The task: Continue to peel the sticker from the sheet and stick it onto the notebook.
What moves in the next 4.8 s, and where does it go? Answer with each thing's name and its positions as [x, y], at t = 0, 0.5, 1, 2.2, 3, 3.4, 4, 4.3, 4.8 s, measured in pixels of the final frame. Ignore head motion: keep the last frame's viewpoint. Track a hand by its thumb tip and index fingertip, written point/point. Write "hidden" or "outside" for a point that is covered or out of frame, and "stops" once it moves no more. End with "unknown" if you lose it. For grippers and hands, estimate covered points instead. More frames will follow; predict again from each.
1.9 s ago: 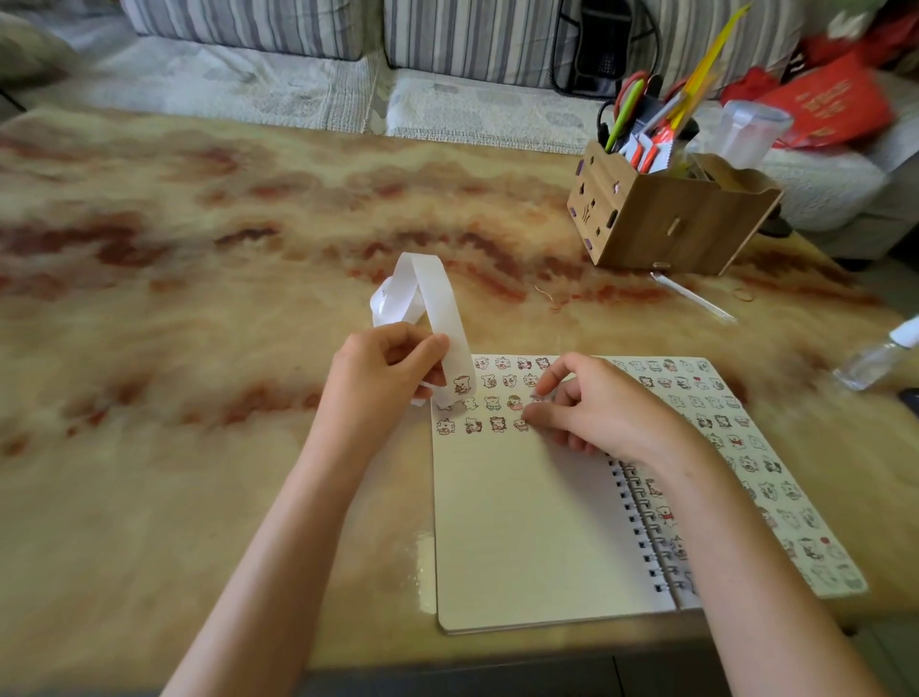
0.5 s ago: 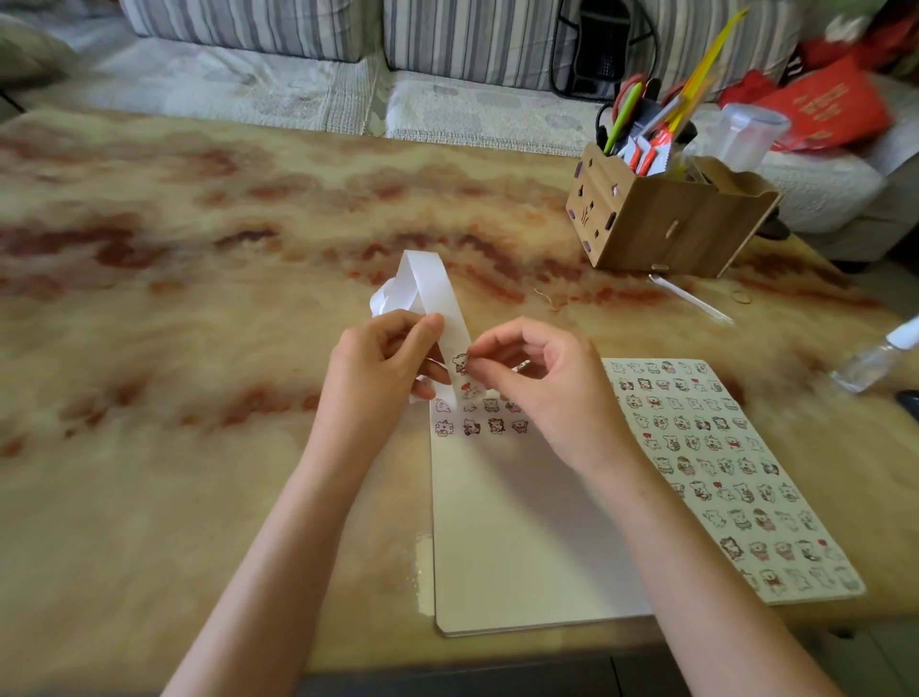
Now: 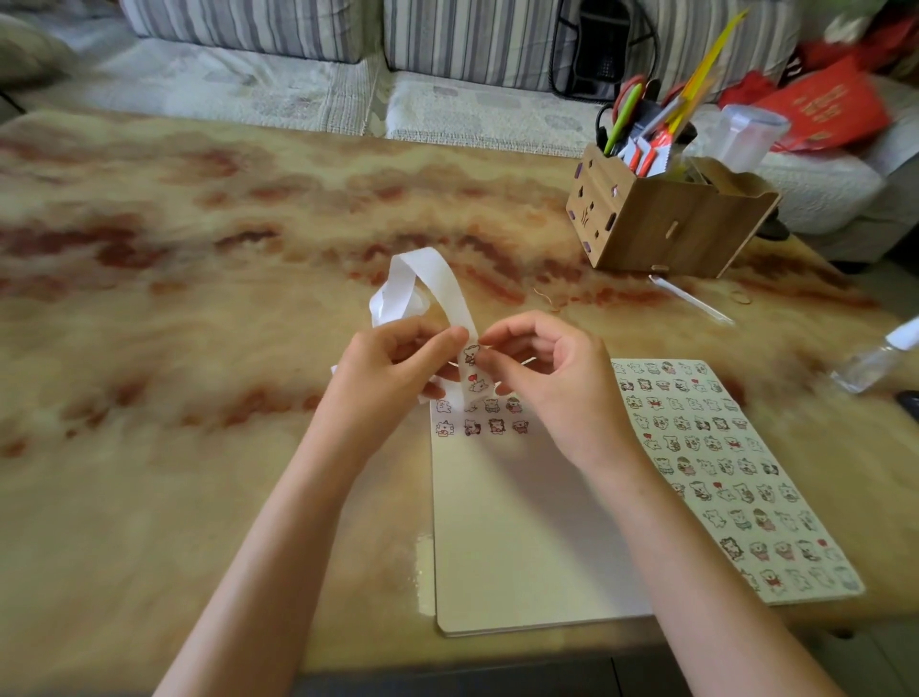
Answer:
small cartoon sticker: [471, 355] [468, 359] [465, 359] [552, 412] [546, 424] stops
left hand: [459, 329]/[467, 349] [458, 331]/[467, 350] [456, 334]/[462, 355] [441, 334]/[449, 355] stops
right hand: [472, 358]/[478, 347] [472, 357]/[475, 352] [471, 357]/[476, 354] [545, 412]/[552, 410] [537, 423]/[543, 422] [537, 422]/[545, 421] [545, 411]/[558, 394] [538, 414]/[555, 397] [540, 405]/[557, 394]

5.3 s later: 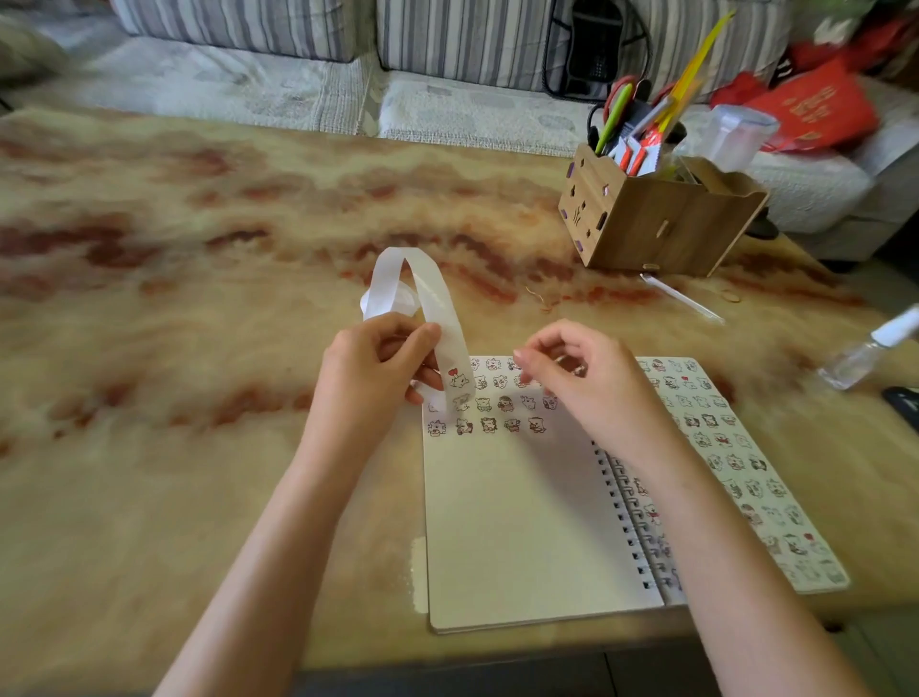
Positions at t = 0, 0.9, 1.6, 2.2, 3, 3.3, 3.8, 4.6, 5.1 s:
small cartoon sticker: [457, 378] [468, 361] [491, 356] [564, 422] stops
left hand: [430, 327]/[441, 347] [460, 341]/[466, 351] [441, 340]/[452, 358] [438, 344]/[450, 359] [438, 344]/[450, 357] [437, 343]/[449, 356] [436, 344]/[447, 357] [433, 343]/[445, 355] [430, 340]/[441, 357]
right hand: [511, 352]/[515, 359] [476, 354]/[472, 346] [496, 356]/[501, 357] [552, 415]/[562, 414] [549, 416]/[557, 416] [545, 415]/[571, 387] [549, 420]/[574, 393] [545, 400]/[577, 390] [563, 348]/[573, 364]

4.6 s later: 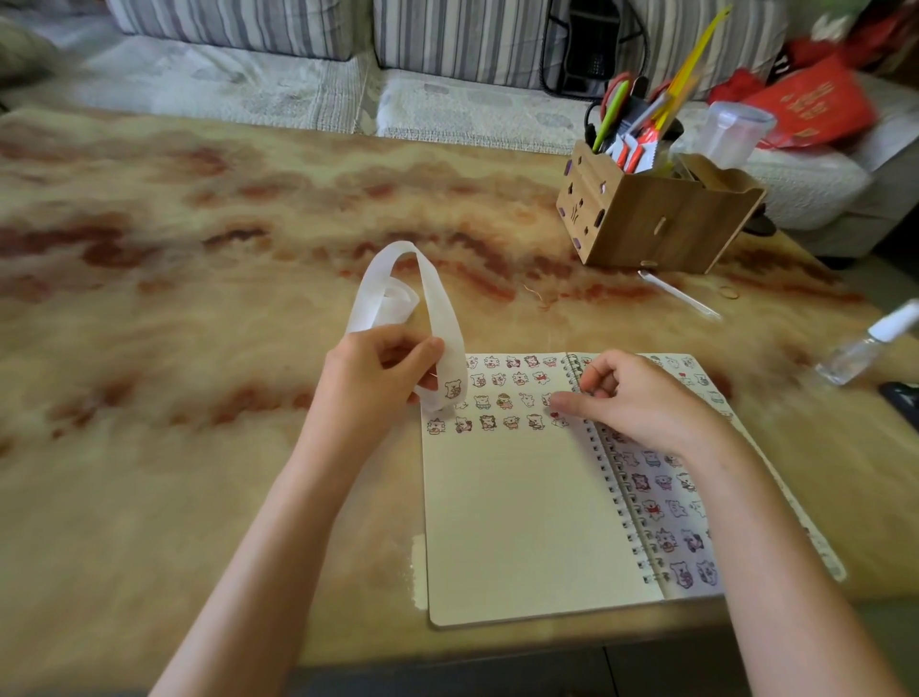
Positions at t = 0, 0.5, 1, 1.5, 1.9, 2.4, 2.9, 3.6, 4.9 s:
white sticker backing strip: [431, 277] [425, 274] [421, 270] [425, 268] [403, 265] [402, 266] [377, 281] [388, 276] [363, 272]
small cartoon sticker: [452, 388] [450, 382] [447, 372] [448, 371] [453, 370] [453, 367] [453, 369] [446, 368] [436, 450]
small cartoon sticker: hidden hidden [452, 399] [453, 398] [455, 396] [454, 393] [452, 395] [446, 389] [426, 387]
left hand: [431, 341]/[443, 352] [428, 337]/[439, 354] [424, 325]/[432, 348] [439, 343]/[441, 350] [447, 351]/[451, 362] [446, 348]/[452, 359] [448, 348]/[454, 361] [436, 344]/[441, 365] [409, 339]/[415, 357]
right hand: [543, 397]/[576, 387] [561, 345]/[571, 361] [462, 358]/[455, 352] [456, 363]/[452, 352] [461, 363]/[454, 357] [461, 361]/[458, 356] [462, 363]/[459, 357] [450, 362]/[453, 361] [442, 442]/[443, 443]

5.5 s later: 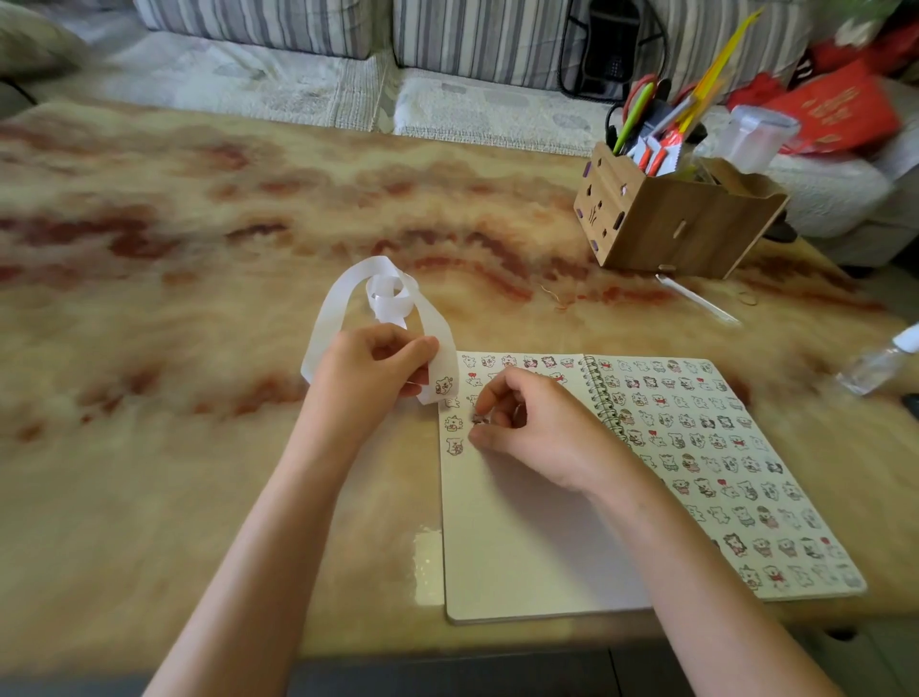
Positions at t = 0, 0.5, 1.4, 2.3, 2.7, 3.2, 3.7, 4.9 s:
white sticker backing strip: [385, 269] [386, 268] [401, 268] [376, 286] stops
small cartoon sticker: [444, 385] [446, 383] [461, 353] [467, 362] [462, 365] [483, 424] [481, 441] [478, 443]
left hand: [427, 338]/[435, 356] [430, 337]/[435, 354] [442, 322]/[458, 346] [458, 337]/[467, 355] [450, 341]/[461, 359] [429, 331]/[445, 351] stops
right hand: [462, 431]/[476, 414] [437, 426]/[474, 412] [473, 353]/[471, 349] [471, 354]/[475, 357] [468, 358]/[474, 359] [485, 419]/[487, 419] [478, 438]/[484, 439] [474, 430]/[496, 413]

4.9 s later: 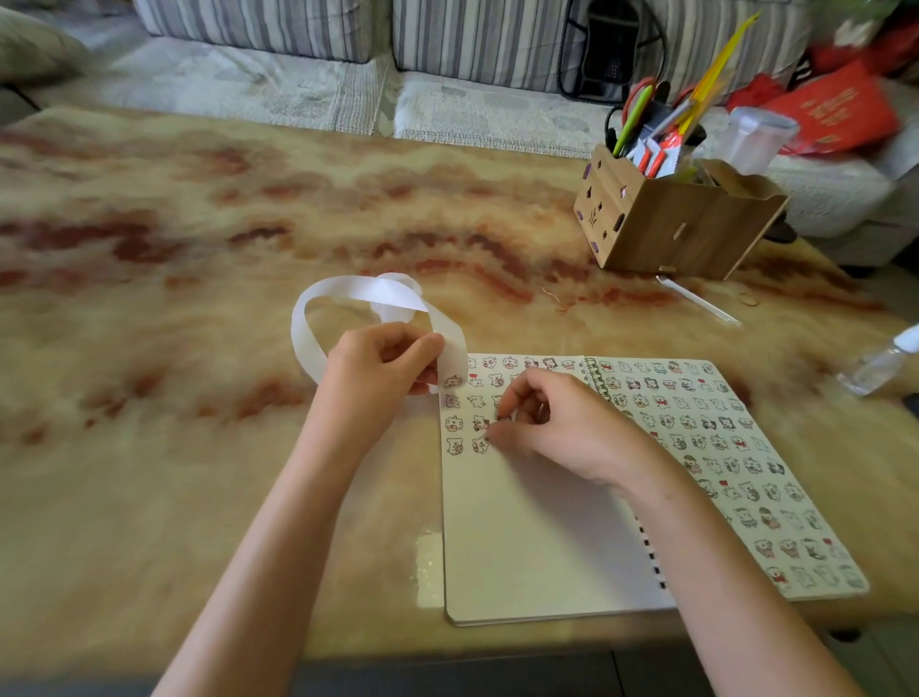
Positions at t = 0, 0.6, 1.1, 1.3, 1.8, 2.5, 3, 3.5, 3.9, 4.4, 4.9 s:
small cartoon sticker: [452, 381] [454, 382] [463, 378] [464, 375] [474, 364] [471, 366] [477, 371] [501, 421] [509, 443] stops
left hand: [434, 337]/[451, 354] [436, 336]/[453, 355] [437, 332]/[451, 351] [438, 326]/[451, 346] [466, 344]/[469, 363] [470, 345]/[470, 366] [470, 348]/[473, 367] [449, 343]/[452, 361] stops
right hand: [476, 432]/[497, 415] [457, 428]/[498, 413] [493, 343]/[495, 355] [470, 368]/[478, 361] [485, 359]/[479, 354] [475, 365]/[481, 362] [481, 364]/[486, 364] [497, 426]/[501, 423] [501, 440]/[506, 443] [498, 437]/[506, 440] [504, 435]/[520, 425]

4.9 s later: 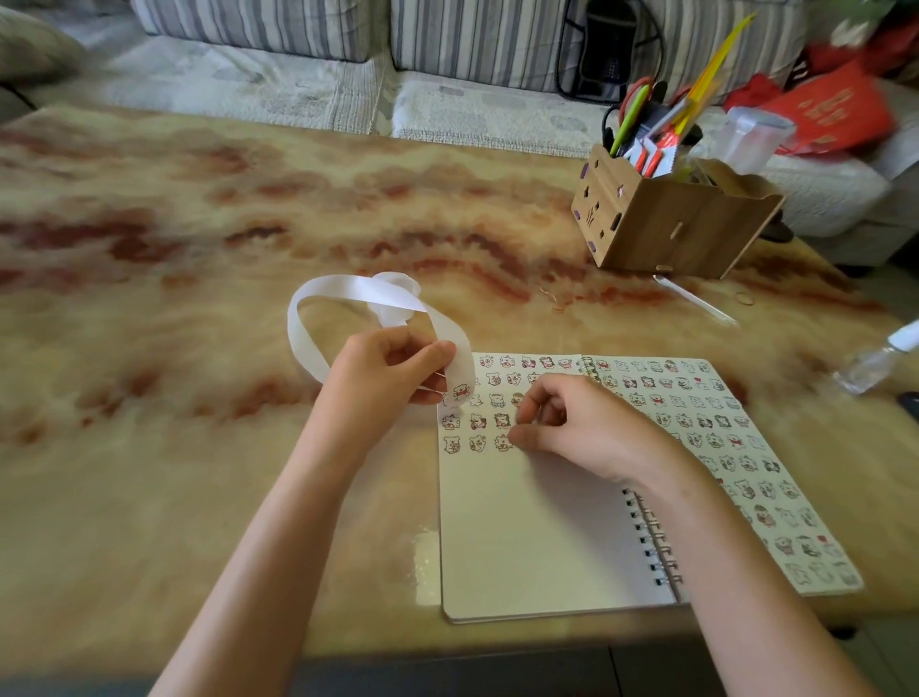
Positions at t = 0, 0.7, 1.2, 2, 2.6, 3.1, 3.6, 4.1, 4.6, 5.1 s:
small cartoon sticker: [461, 389] [464, 390] [466, 381] [473, 364] [473, 374] [470, 376] [528, 428] [529, 440] stops
left hand: [447, 345]/[453, 362] [447, 344]/[456, 361] [446, 334]/[454, 351] [466, 347]/[470, 362] [467, 349]/[473, 365] [459, 353]/[465, 372] [446, 348]/[457, 365] stops
right hand: [500, 433]/[517, 423] [480, 429]/[521, 418] [474, 365]/[479, 357] [481, 362]/[477, 356] [478, 367]/[479, 365] [475, 370]/[477, 374] [525, 427]/[525, 425] [526, 436]/[528, 434] [528, 439]/[529, 437] [513, 438]/[542, 408]

